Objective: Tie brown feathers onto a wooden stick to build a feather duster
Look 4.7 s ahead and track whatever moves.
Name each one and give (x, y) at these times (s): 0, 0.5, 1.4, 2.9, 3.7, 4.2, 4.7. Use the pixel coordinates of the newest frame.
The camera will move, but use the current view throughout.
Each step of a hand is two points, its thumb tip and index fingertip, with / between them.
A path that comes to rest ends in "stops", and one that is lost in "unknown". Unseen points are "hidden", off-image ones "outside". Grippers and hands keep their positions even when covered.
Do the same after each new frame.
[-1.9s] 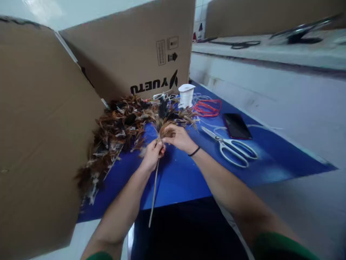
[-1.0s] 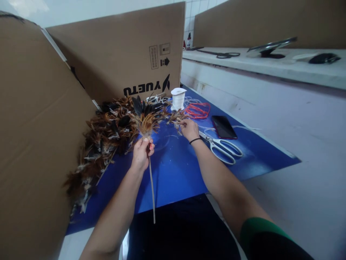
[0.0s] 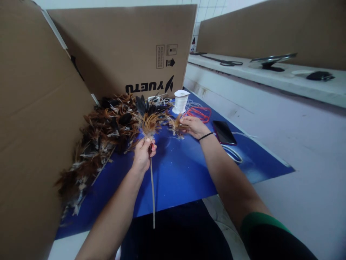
wooden stick with feather head: (149, 137) (148, 138) (151, 137) (156, 140) (150, 137) (147, 137) (159, 140)
bunch of brown feathers: (176, 125) (174, 130) (190, 120) (178, 136) (175, 147) (180, 153) (183, 145)
left hand: (153, 138)/(152, 141) (153, 138)/(152, 141) (154, 139)/(153, 140) (157, 143)/(160, 142) (154, 139)/(151, 141) (151, 139)/(148, 140) (161, 144)/(159, 145)
right hand: (178, 121)/(181, 123) (173, 129)/(173, 131) (175, 120)/(176, 118) (159, 136)/(159, 134) (157, 139)/(158, 139) (161, 153)/(159, 149) (156, 141)/(155, 144)

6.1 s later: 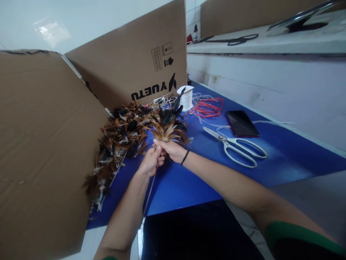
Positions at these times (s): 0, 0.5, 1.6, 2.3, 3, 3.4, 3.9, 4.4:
wooden stick with feather head: (162, 144) (156, 143) (151, 143) (150, 142) (152, 142) (152, 142) (154, 142) (156, 144)
left hand: (164, 145)/(163, 151) (160, 144)/(160, 149) (155, 143)/(156, 144) (153, 140)/(156, 143) (156, 141)/(158, 144) (156, 141)/(157, 145) (156, 141)/(159, 147) (159, 144)/(161, 147)
right hand: (153, 141)/(154, 148) (156, 143)/(155, 147) (174, 122)/(173, 123) (160, 137)/(160, 135) (160, 137)/(159, 134) (161, 143)/(158, 143) (159, 140)/(160, 140) (159, 143)/(162, 141)

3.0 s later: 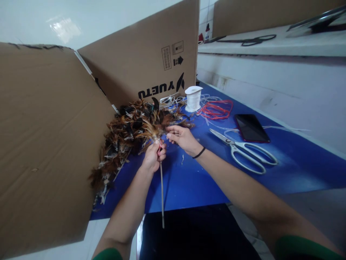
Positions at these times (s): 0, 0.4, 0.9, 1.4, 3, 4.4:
wooden stick with feather head: (158, 140) (158, 141) (160, 141) (162, 143) (162, 141) (170, 145)
left hand: (162, 139)/(163, 143) (162, 139)/(163, 144) (162, 139)/(164, 145) (165, 142)/(167, 146) (170, 145)/(166, 147) (166, 136)/(176, 148)
right hand: (166, 136)/(165, 132) (167, 142)/(164, 142) (165, 139)/(166, 138) (165, 142)/(167, 140) (163, 145)/(162, 144) (167, 132)/(157, 140)

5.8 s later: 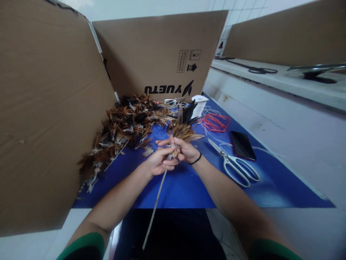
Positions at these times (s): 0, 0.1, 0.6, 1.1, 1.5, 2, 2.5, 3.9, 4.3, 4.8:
wooden stick with feather head: (174, 149) (173, 149) (167, 142) (149, 133) (151, 135) (157, 139) (161, 142) (164, 142) (159, 137) (162, 138)
small brown feather tuft: hidden hidden hidden (183, 143) (178, 142) (168, 134) (165, 137) hidden hidden hidden
left hand: (177, 147)/(179, 153) (177, 147)/(181, 152) (174, 144)/(167, 149) (157, 133)/(151, 139) (158, 136)/(153, 141) (164, 141)/(160, 144) (170, 145)/(164, 149) (170, 143)/(164, 148) (165, 138)/(159, 144) (169, 140)/(164, 145)
right hand: (172, 138)/(161, 146) (173, 139)/(164, 147) (172, 136)/(163, 141) (190, 133)/(188, 133) (175, 144)/(177, 145) (173, 138)/(168, 134) (168, 139)/(163, 143) (170, 139)/(166, 140) (175, 132)/(177, 137) (164, 140)/(169, 142)

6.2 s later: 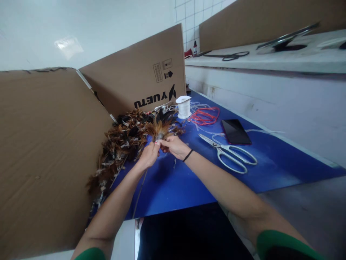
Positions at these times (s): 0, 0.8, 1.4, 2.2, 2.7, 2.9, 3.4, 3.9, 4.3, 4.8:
wooden stick with feather head: (158, 141) (158, 144) (153, 149) (148, 148) (150, 150) (152, 150) (154, 150) (151, 149) (149, 149) (152, 149)
small brown feather tuft: hidden hidden hidden (178, 138) (159, 148) (159, 147) (158, 146) hidden hidden hidden
small brown feather tuft: hidden hidden hidden hidden hidden hidden hidden (175, 147) (174, 145) (153, 146)
left hand: (159, 144)/(158, 150) (161, 147)/(158, 150) (158, 150)/(154, 154) (153, 149)/(149, 153) (155, 149)/(152, 154) (156, 150)/(153, 154) stops
right hand: (155, 140)/(162, 145) (158, 144)/(162, 147) (171, 140)/(168, 140) (179, 138)/(175, 138) (158, 151)/(158, 152) (158, 151)/(157, 151) (158, 150)/(158, 152) (170, 134)/(169, 135) (176, 147)/(176, 147) (155, 146)/(153, 147)

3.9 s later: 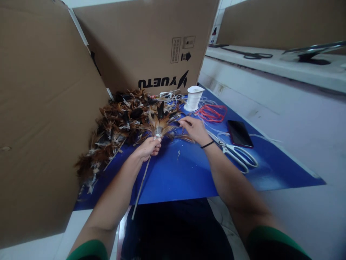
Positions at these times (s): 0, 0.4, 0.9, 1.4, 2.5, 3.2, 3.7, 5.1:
wooden stick with feather head: (158, 136) (155, 135) (159, 136) (159, 140) (159, 136) (155, 134) (157, 134) (151, 130)
small brown feather tuft: (183, 137) (179, 135) (165, 133) (161, 133) hidden hidden hidden hidden
left hand: (164, 140)/(158, 142) (162, 138)/(156, 141) (164, 139)/(158, 142) (166, 144)/(161, 145) (165, 139)/(159, 142) (161, 135)/(157, 141) (164, 136)/(162, 142) (158, 135)/(149, 138)
right hand: (181, 123)/(178, 124) (180, 138)/(180, 138) (167, 133)/(163, 134) (164, 135)/(160, 140) (165, 136)/(160, 138) (160, 139)/(164, 144) (161, 137)/(163, 137) (201, 111)/(203, 112)

